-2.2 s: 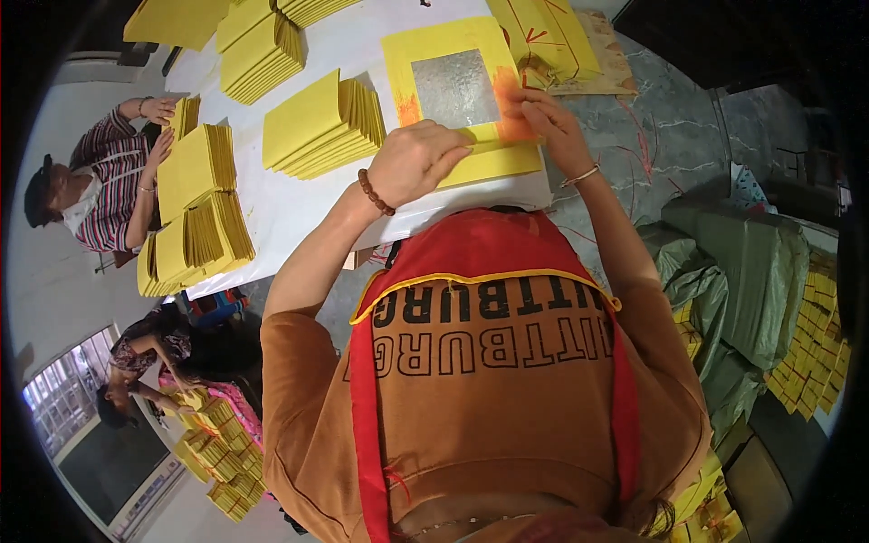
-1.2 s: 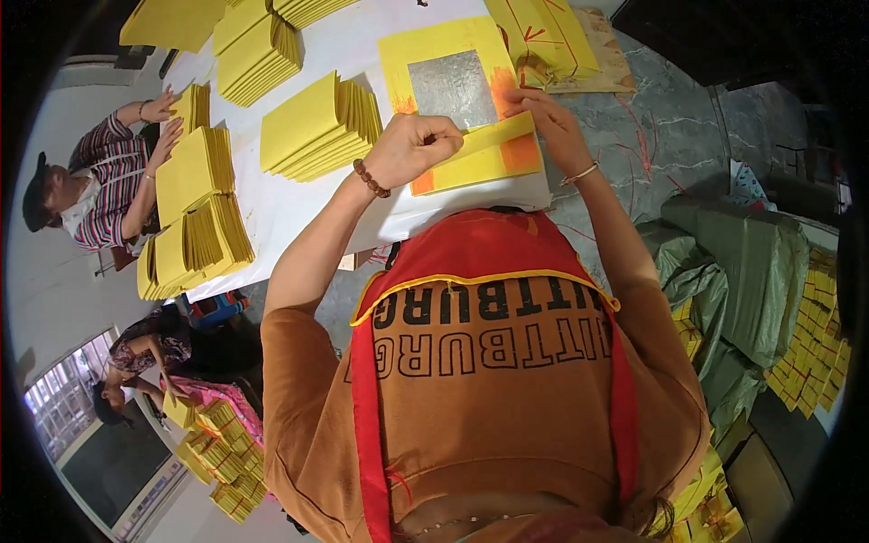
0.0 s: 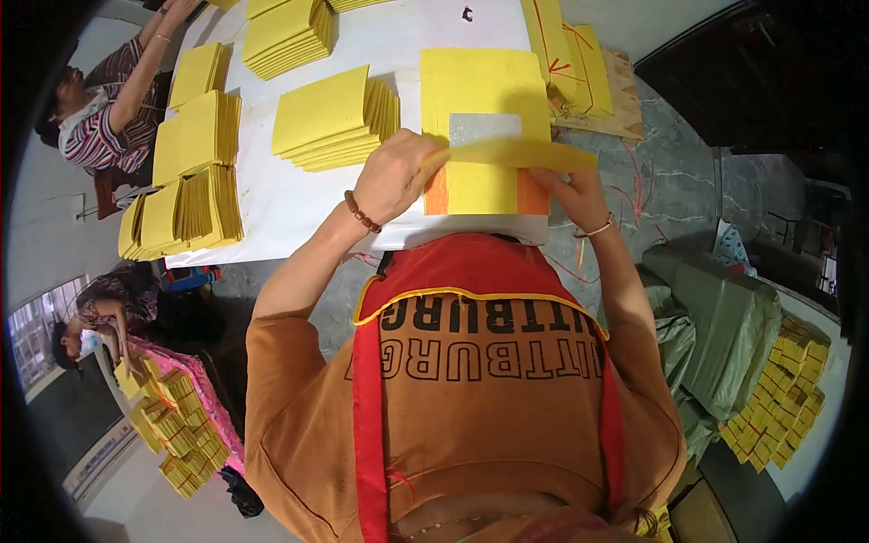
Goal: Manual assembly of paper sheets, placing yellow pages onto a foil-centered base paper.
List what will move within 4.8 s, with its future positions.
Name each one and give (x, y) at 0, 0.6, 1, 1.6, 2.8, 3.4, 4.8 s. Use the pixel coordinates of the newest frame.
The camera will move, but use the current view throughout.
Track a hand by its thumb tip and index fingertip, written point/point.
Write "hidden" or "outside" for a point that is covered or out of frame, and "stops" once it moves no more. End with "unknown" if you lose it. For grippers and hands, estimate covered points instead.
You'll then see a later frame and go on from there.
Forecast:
yellow foil-centered sheets, folded into a packet: (505, 153) (489, 115) (491, 115) (491, 119) (340, 105) (353, 116) hidden
thick stack of folded yellow paper: (334, 119) (334, 119) (334, 119) (334, 119) (364, 133) (362, 125) (359, 160)
left hand: (437, 159)/(443, 152) (439, 125)/(434, 120) (444, 114)/(435, 71) (502, 164)/(511, 119) (336, 126)/(347, 102) (335, 124)/(309, 121) (333, 212)/(319, 160)
right hand: (533, 185)/(530, 165) (531, 133)/(537, 109) (531, 132)/(536, 109) (517, 162)/(523, 121) (381, 92)/(392, 91) (369, 118)/(395, 110) (359, 206)/(389, 132)

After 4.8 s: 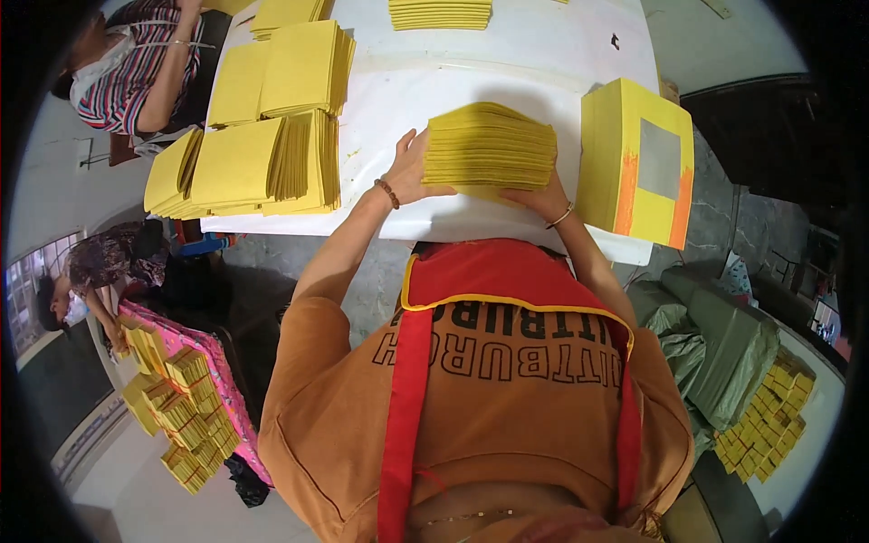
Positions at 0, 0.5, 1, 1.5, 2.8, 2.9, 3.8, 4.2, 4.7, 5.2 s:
thick stack of folded yellow paper: (489, 148) (489, 112) (478, 108) (480, 121) (550, 140) (546, 139) (534, 139) (531, 140) (530, 137) (525, 135)
left hand: (447, 196)/(451, 137) (428, 146)/(382, 94) (463, 150)/(383, 67) (477, 164)/(443, 99) (502, 131)/(501, 95) (493, 131)/(496, 103) (498, 134)/(497, 109) (502, 140)/(498, 109) (518, 149)/(506, 114) (517, 149)/(497, 104)
right hand: (498, 198)/(539, 131) (523, 153)/(508, 131) (575, 103)/(549, 86) (528, 106)/(485, 101) (558, 141)/(526, 127) (556, 141)/(524, 128) (545, 137)/(513, 125) (554, 135)/(515, 120) stops

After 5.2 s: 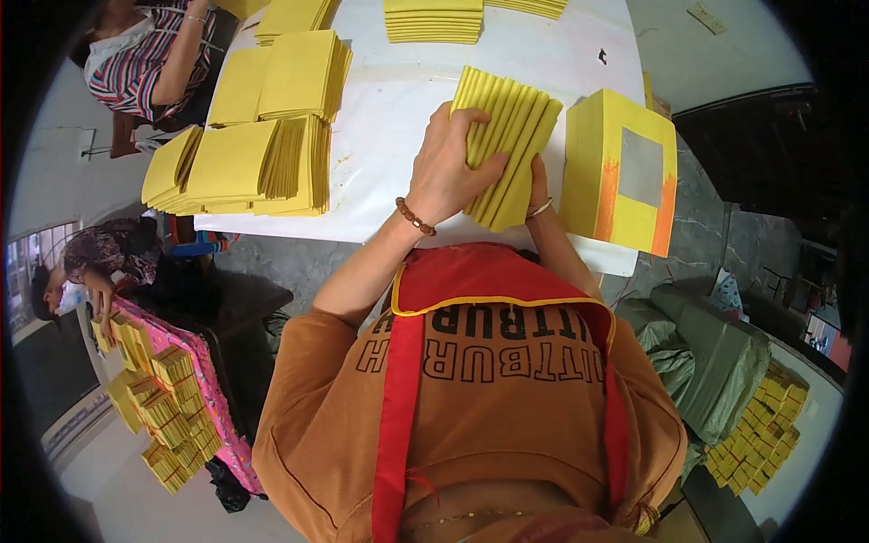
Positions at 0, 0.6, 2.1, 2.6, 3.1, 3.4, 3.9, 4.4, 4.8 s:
thick stack of folded yellow paper: (506, 145) (477, 146) (432, 86) (531, 25) (528, 23) (523, 26) (516, 26) (515, 30) (526, 18)
left hand: (497, 157)/(478, 114) (463, 141)/(437, 87) (404, 88)/(403, 69) (511, 30)/(499, 20) (524, 32)/(527, 40) (520, 40)/(515, 50) (528, 51)/(519, 52) (521, 57)/(524, 23) (519, 48)/(526, 11)
right hand: (537, 150)/(498, 136) (497, 159)/(475, 152) (494, 125)/(478, 109) (562, 39)/(572, 17) (555, 18)/(543, 22) (547, 20)/(534, 26) (537, 19)/(529, 28) (539, 12)/(541, 27) (550, 8)/outside

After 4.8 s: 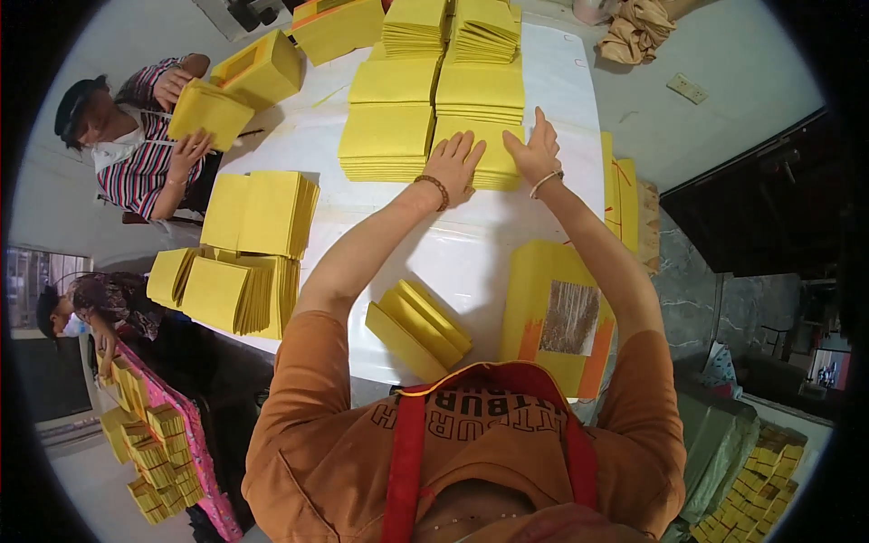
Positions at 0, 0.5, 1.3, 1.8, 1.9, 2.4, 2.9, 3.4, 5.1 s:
thick stack of folded yellow paper: (481, 151) (476, 173) stops
thin stack of folded yellow paper: (418, 330) (418, 330) (431, 323) (425, 329) (424, 326) (436, 266) (435, 255) (433, 263) (430, 275)
tall stack of foil-centered yellow paper: (562, 316) (562, 316) (562, 316) (562, 316) (562, 316) (562, 316) (562, 316) (562, 316) (549, 302)
left hand: (471, 186)/(479, 145) (353, 333)/(359, 273) (402, 320)/(392, 290) (402, 337)/(403, 311) (404, 332)/(403, 307) (414, 266)/(405, 251) (415, 261)/(394, 245) (452, 292)/(460, 254) (497, 302)/(500, 283)
right hand: (502, 139)/(539, 115) (429, 335)/(438, 275) (453, 337)/(485, 306) (441, 346)/(483, 303) (436, 349)/(469, 304) (457, 283)/(488, 262) (449, 273)/(470, 252) (453, 300)/(472, 276) (586, 328)/(573, 308)

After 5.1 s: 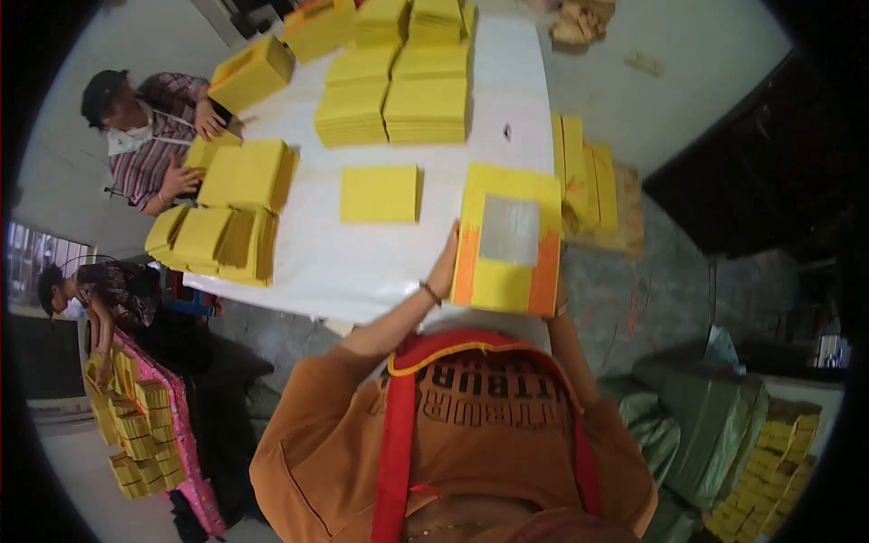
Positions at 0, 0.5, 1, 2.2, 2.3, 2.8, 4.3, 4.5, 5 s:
yellow foil-centered sheets, folded into a packet: hidden (512, 231) (510, 231) (510, 227) (510, 226) (511, 227) (511, 228) (512, 228) (517, 248)
left hand: (455, 234)/(462, 224) (472, 262)/(476, 232) (491, 292)/(496, 280) (488, 255)/(485, 261) (489, 258)/(488, 260) (480, 311)/(510, 280) (487, 302)/(496, 268) (487, 289)/(495, 268) (477, 269)/(490, 239)
right hand: (551, 261)/(537, 246) (536, 266)/(531, 254) (557, 248)/(533, 252) (531, 285)/(528, 245) (531, 282)/(526, 252) (543, 269)/(529, 256) (548, 275)/(542, 229) (554, 283)/(542, 229) (542, 257)/(539, 237)

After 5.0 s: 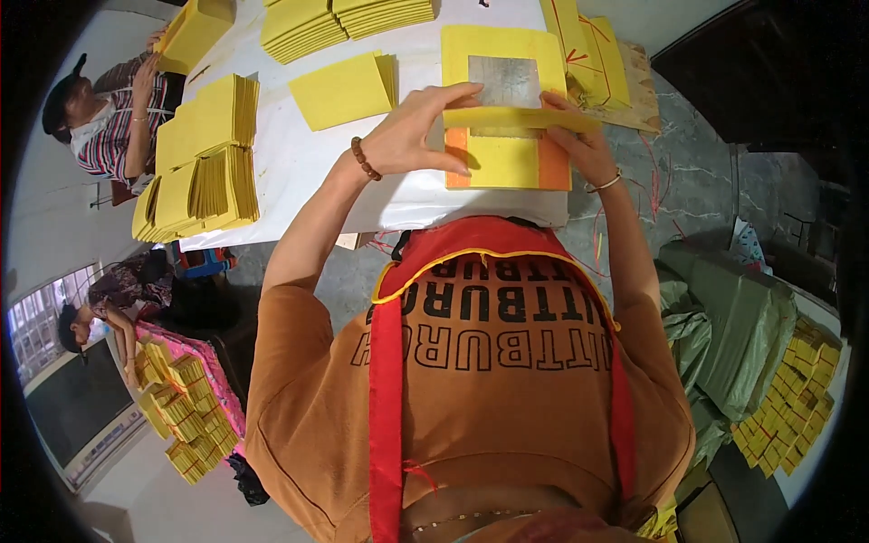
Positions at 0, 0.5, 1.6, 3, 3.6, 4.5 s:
yellow foil-centered sheets, folded into a packet: (516, 119) (504, 153) (494, 92) (354, 101) (357, 92) (353, 91)
left hand: (469, 146)/(479, 110) (448, 167)/(473, 156) (513, 140)/(526, 94) (340, 122)/(357, 88) (381, 124)/(386, 87) (382, 110)/(395, 87)
right hand: (548, 128)/(541, 106) (552, 180)/(536, 165) (547, 116)/(553, 96) (608, 120)/(593, 103) (577, 136)/(573, 118) (543, 141)/(539, 124)

